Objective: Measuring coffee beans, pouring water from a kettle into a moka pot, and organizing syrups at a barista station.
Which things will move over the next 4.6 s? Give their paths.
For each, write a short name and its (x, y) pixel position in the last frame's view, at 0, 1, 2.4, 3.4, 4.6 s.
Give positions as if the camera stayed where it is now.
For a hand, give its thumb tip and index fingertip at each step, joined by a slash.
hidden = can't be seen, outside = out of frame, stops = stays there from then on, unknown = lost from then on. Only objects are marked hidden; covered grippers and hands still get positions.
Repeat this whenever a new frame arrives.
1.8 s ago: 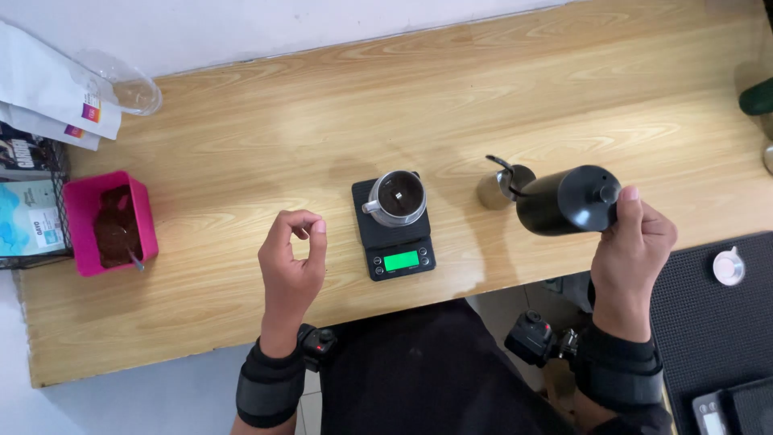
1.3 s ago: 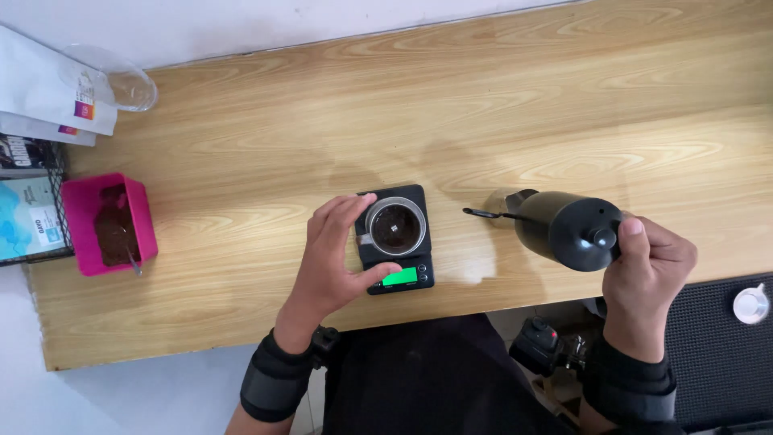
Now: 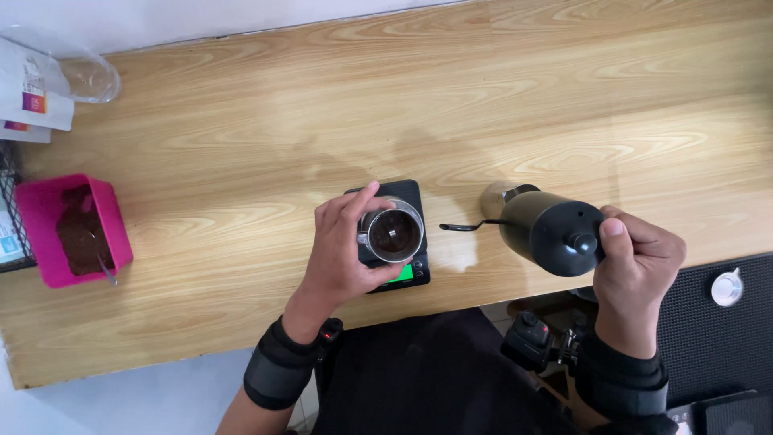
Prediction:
black gooseneck kettle: (550, 232) (556, 235) (544, 218) (524, 216) (536, 205)
left hand: (409, 260)/(375, 186) (418, 261)/(389, 191) (423, 255)/(403, 195) (421, 256)/(399, 199) (419, 255)/(393, 201)
right hand: (610, 216)/(590, 237) (597, 215)/(584, 231) (569, 194)/(602, 220) (549, 190)/(589, 218) (570, 177)/(596, 211)

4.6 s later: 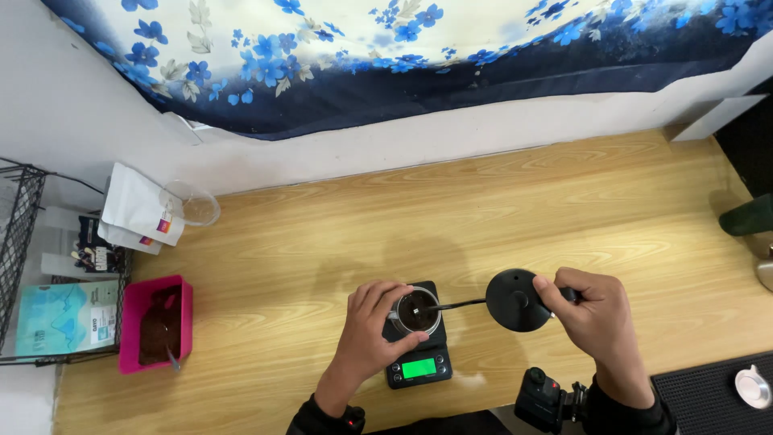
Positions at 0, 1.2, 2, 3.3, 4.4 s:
black gooseneck kettle: (518, 300) (531, 315) (527, 313) (497, 305) (502, 306)
left hand: (426, 337)/(408, 290) (423, 329)/(402, 272) (416, 329)/(399, 270) (412, 320)/(394, 275) (411, 323)/(393, 277)
right hand: (540, 279)/(563, 306) (579, 304)/(570, 343) (558, 297)/(555, 319) (515, 288)/(540, 313) (520, 287)/(546, 314)

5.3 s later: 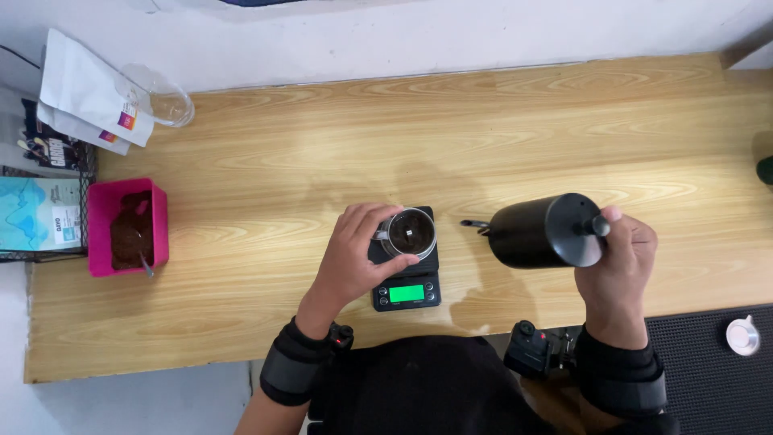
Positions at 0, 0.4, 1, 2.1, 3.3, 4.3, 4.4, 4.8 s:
black gooseneck kettle: (543, 232) (562, 223) (561, 232) (558, 237) (553, 236) (521, 237) (517, 236) (503, 225)
left hand: (417, 261)/(397, 209) (421, 262)/(395, 190) (417, 254)/(392, 190) (421, 256)/(387, 194) (415, 256)/(388, 193) (415, 253)/(398, 202) stops
right hand: (611, 210)/(590, 244) (633, 209)/(605, 247) (626, 217)/(598, 248) (621, 223)/(595, 243) (615, 223)/(589, 246) (548, 216)/(560, 249) (543, 214)/(559, 251) (530, 205)/(548, 241)

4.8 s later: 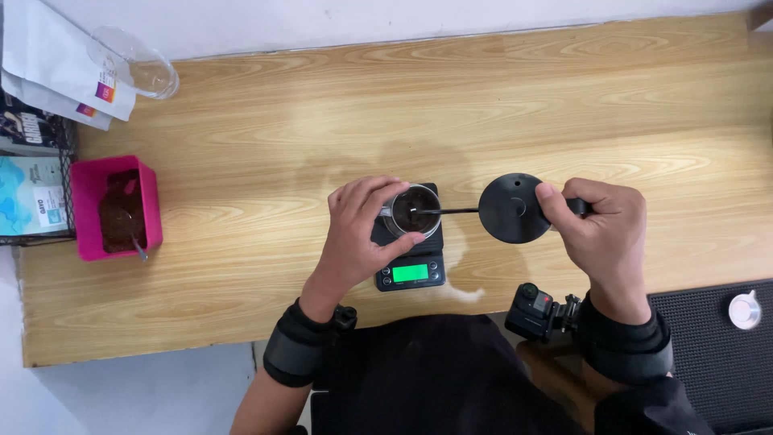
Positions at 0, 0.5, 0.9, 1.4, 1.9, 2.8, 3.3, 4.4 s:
black gooseneck kettle: (515, 208) (522, 197) (529, 213) (512, 200) (531, 211) (567, 184) (667, 201) (633, 182)
left hand: (423, 241)/(405, 189) (424, 241)/(405, 190) (421, 238)/(403, 188) (423, 238)/(405, 188) (422, 238)/(403, 189) (416, 246)/(395, 194) (396, 256)/(394, 243) (577, 232)/(573, 226)
right hand: (544, 187)/(563, 224) (551, 176)/(565, 212) (557, 191)/(574, 223) (539, 176)/(554, 213) (560, 188)/(572, 222) (665, 175)/(633, 203) (746, 228)/(703, 248) (664, 203)/(639, 219)

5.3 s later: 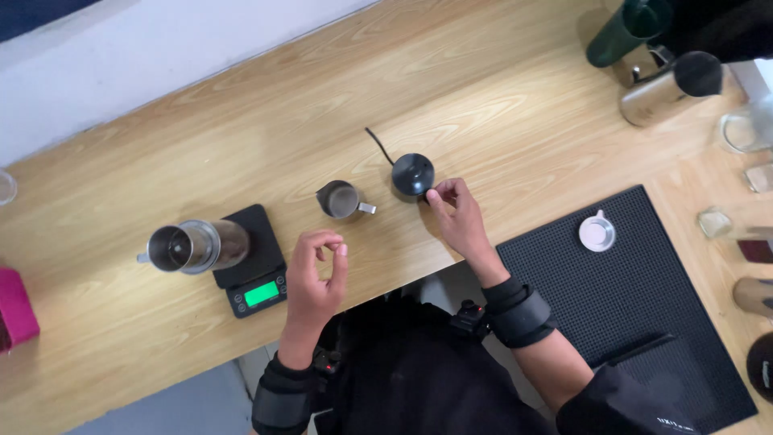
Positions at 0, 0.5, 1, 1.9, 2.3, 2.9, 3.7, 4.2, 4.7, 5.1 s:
black gooseneck kettle: (412, 176) (422, 154) (422, 154) hidden hidden hidden hidden hidden hidden hidden
clear pump bottle: (758, 178) (758, 178) (758, 178) (758, 178) outside outside outside outside outside outside
pump bottle with dark red syrup: (756, 249) (756, 249) (756, 249) (756, 249) outside outside outside outside outside outside
left hand: (343, 246)/(336, 239) (421, 218)/(416, 230) (531, 210)/(526, 213) outside outside outside outside outside outside outside
right hand: (432, 191)/(439, 191) (600, 229)/(583, 245) outside/(770, 416) outside outside outside outside outside outside outside

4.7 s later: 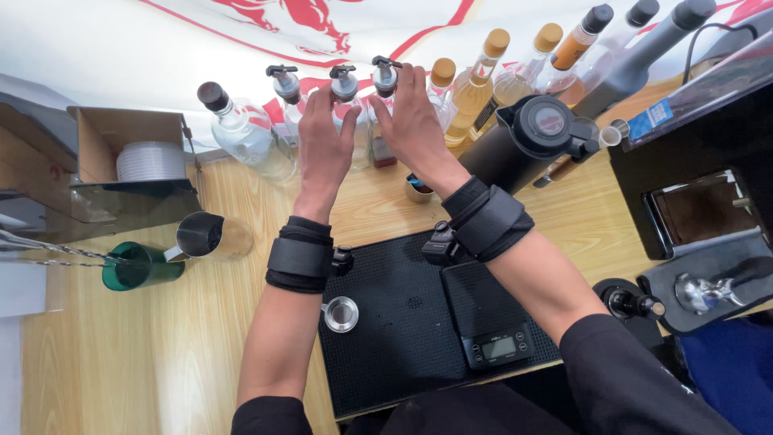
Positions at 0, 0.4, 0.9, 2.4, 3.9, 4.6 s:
left hand: (357, 109)/(339, 86) (353, 104)/(334, 80) (354, 103)/(329, 75) (404, 144)/(399, 126) (425, 179)/(413, 137) (434, 215)/(421, 164)
right hand: (372, 100)/(395, 70) (370, 94)/(395, 68) (369, 93)/(395, 68) (423, 76)/(443, 43) (416, 76)/(444, 26) (462, 125)/(510, 71)

